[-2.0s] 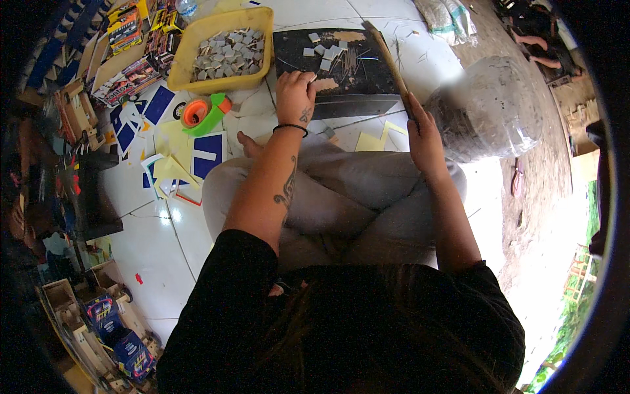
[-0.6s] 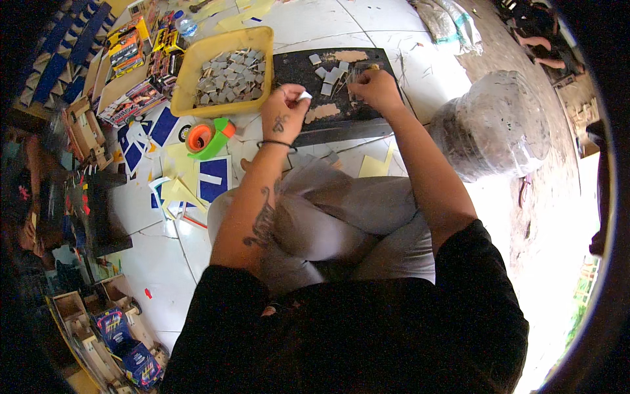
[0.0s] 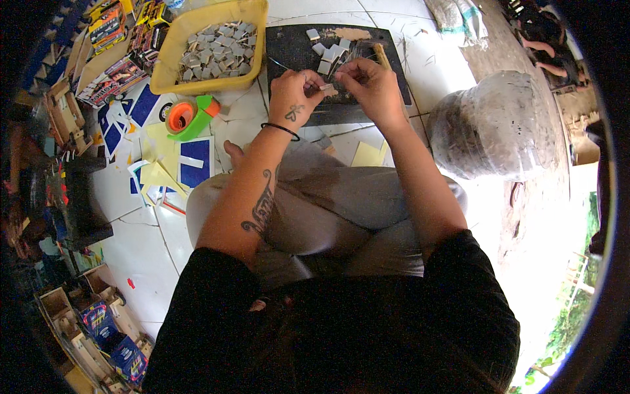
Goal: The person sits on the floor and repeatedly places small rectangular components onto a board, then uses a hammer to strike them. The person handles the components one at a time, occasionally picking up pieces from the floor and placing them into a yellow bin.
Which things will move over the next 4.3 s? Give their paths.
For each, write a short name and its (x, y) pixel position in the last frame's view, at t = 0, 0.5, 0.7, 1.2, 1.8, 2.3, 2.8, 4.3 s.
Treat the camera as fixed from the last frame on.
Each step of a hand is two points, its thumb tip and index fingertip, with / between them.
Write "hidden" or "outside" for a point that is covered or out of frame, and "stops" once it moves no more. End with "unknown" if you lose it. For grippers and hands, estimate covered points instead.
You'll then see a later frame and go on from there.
wooden-handled hammer: (385, 62) (385, 62) (385, 62) (385, 62) (385, 62) (385, 62) (387, 75) (393, 101)
left hand: (324, 93)/(319, 85) (327, 95)/(319, 85) (327, 95)/(319, 85) (331, 88)/(325, 79) (330, 93)/(326, 86) (328, 93)/(323, 83) (335, 88)/(332, 86) (327, 84)/(324, 82)
right hand: (341, 78)/(345, 77) (334, 79)/(337, 76) (334, 79)/(335, 76) (340, 71)/(340, 67) (339, 74)/(340, 67) (335, 79)/(335, 71) (379, 101)/(391, 68) (410, 160)/(414, 136)

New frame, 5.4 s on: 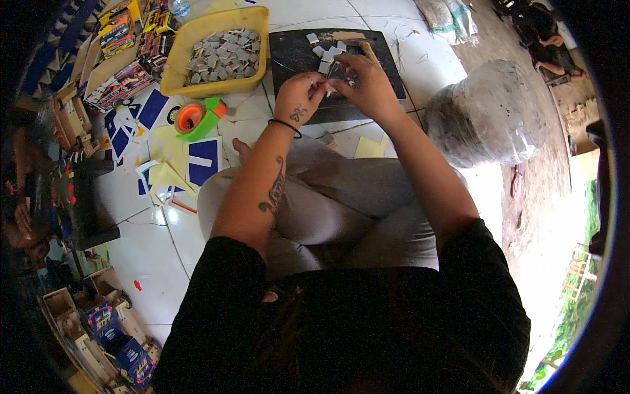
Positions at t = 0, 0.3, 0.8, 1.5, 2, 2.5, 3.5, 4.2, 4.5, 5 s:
wooden-handled hammer: (375, 60) (375, 60) (375, 60) (375, 60) (375, 60) (370, 59) (372, 102) (383, 75) (374, 53) (374, 53)
small grey square piece: (322, 83) (327, 92) (323, 86) (323, 85) (322, 85) (324, 82) (325, 84) (327, 84) (337, 93) (343, 82)
thin metal nail: (328, 78) (332, 76) (326, 80) (327, 77) (325, 78) (328, 77) (328, 78) (331, 78) (342, 69) (348, 75)
left hand: (324, 86)/(324, 81) (328, 98)/(328, 89) (323, 92)/(319, 85) (322, 91)/(319, 83) (323, 91)/(319, 85) (327, 82)/(323, 79) (326, 81)/(322, 80) (331, 83)/(327, 79) (340, 96)/(338, 91) (340, 82)/(344, 90)
right hand: (337, 78)/(338, 58) (337, 72)/(335, 63) (331, 76)/(331, 61) (330, 73)/(334, 71) (331, 75)/(333, 73) (360, 85)/(371, 58) (413, 169)/(415, 135) (394, 108)/(400, 85) (349, 68)/(352, 67) (352, 67)/(351, 75)

